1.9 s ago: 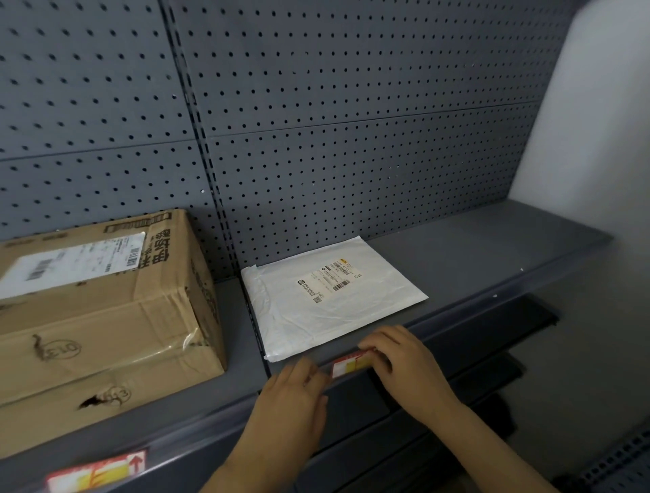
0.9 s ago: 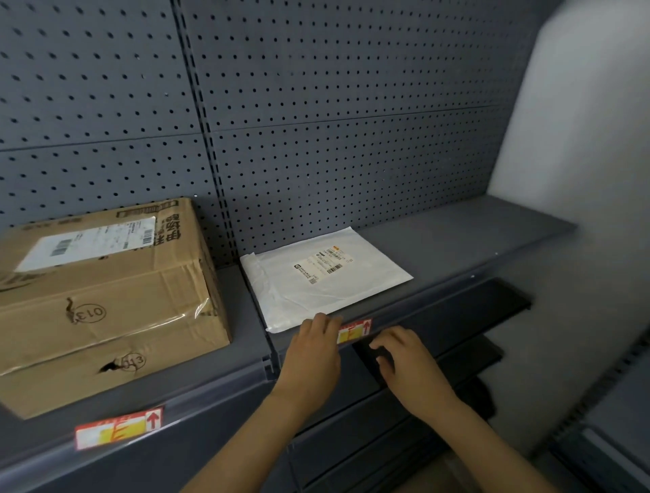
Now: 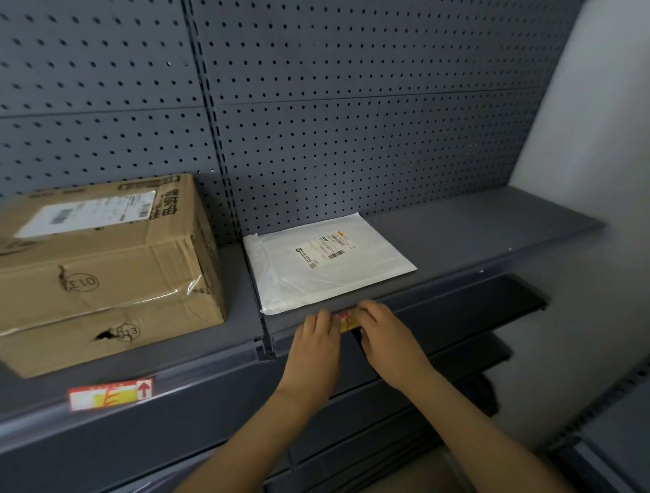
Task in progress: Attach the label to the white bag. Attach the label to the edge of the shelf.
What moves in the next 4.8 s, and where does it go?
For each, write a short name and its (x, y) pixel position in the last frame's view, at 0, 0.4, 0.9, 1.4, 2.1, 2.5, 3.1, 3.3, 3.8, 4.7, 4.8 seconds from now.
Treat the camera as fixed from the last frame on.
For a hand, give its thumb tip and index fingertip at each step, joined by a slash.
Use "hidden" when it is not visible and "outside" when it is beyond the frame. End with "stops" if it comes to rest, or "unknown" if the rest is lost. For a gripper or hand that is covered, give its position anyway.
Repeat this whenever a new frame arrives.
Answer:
red and yellow label: (348, 320) (336, 325) (345, 323) (345, 323) (345, 323) (345, 323) hidden hidden hidden hidden hidden
red and yellow label E: (111, 394) (111, 394) (119, 393) (119, 397) (133, 395) (132, 394) (147, 391) stops
left hand: (321, 372)/(330, 330) (311, 369)/(322, 322) (68, 418)/(81, 390) (63, 410)/(66, 409) (66, 441)/(85, 408) (77, 443)/(93, 409) outside outside outside outside outside
right hand: (365, 332)/(352, 313) (351, 342)/(339, 324) (197, 396)/(181, 387) (140, 396)/(132, 390) (163, 395)/(144, 394) (145, 416)/(128, 395) (19, 456)/outside outside outside outside outside

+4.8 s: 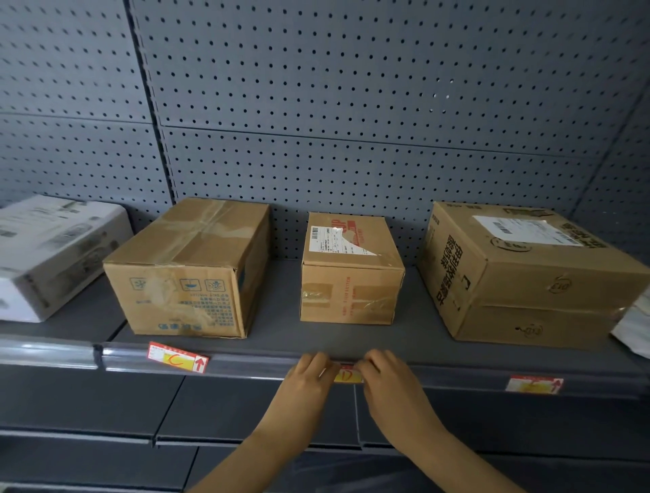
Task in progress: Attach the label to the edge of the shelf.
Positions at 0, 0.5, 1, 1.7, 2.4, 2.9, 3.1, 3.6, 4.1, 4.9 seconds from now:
red and yellow label C: (178, 358) (178, 358) (178, 358) (183, 361) (198, 366) (198, 364) (195, 364) (186, 365) (205, 366) (205, 366)
left hand: (308, 411)/(337, 374) (313, 411)/(333, 367) (207, 410)/(219, 398) (144, 360)/(146, 364) (149, 386)/(168, 366) (153, 406)/(172, 365) (148, 406)/(170, 364) (105, 375)/(133, 351) (16, 400)/(47, 372) outside
right hand: (370, 407)/(357, 383) (356, 410)/(348, 386) (288, 419)/(273, 411) (196, 372)/(189, 360) (210, 378)/(198, 367) (199, 399)/(196, 363) (198, 396)/(192, 363) (199, 390)/(193, 358) (118, 382)/(100, 363) outside

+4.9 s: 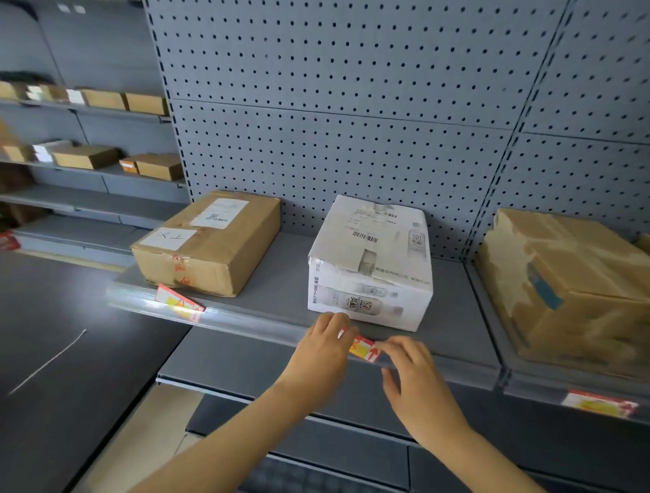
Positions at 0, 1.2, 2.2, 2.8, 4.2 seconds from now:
red and yellow label B: (363, 348) (373, 357) (388, 358) stops
red and yellow label A: (180, 303) (180, 303) (180, 303) (180, 308) (194, 315)
left hand: (330, 363)/(351, 337) (340, 367)/(356, 349) (266, 342)/(288, 325) (157, 289)/(171, 285) (156, 330)/(176, 308)
right hand: (384, 371)/(375, 345) (375, 374)/(366, 350) (313, 354)/(303, 331) (199, 321)/(191, 309) (196, 334)/(185, 312)

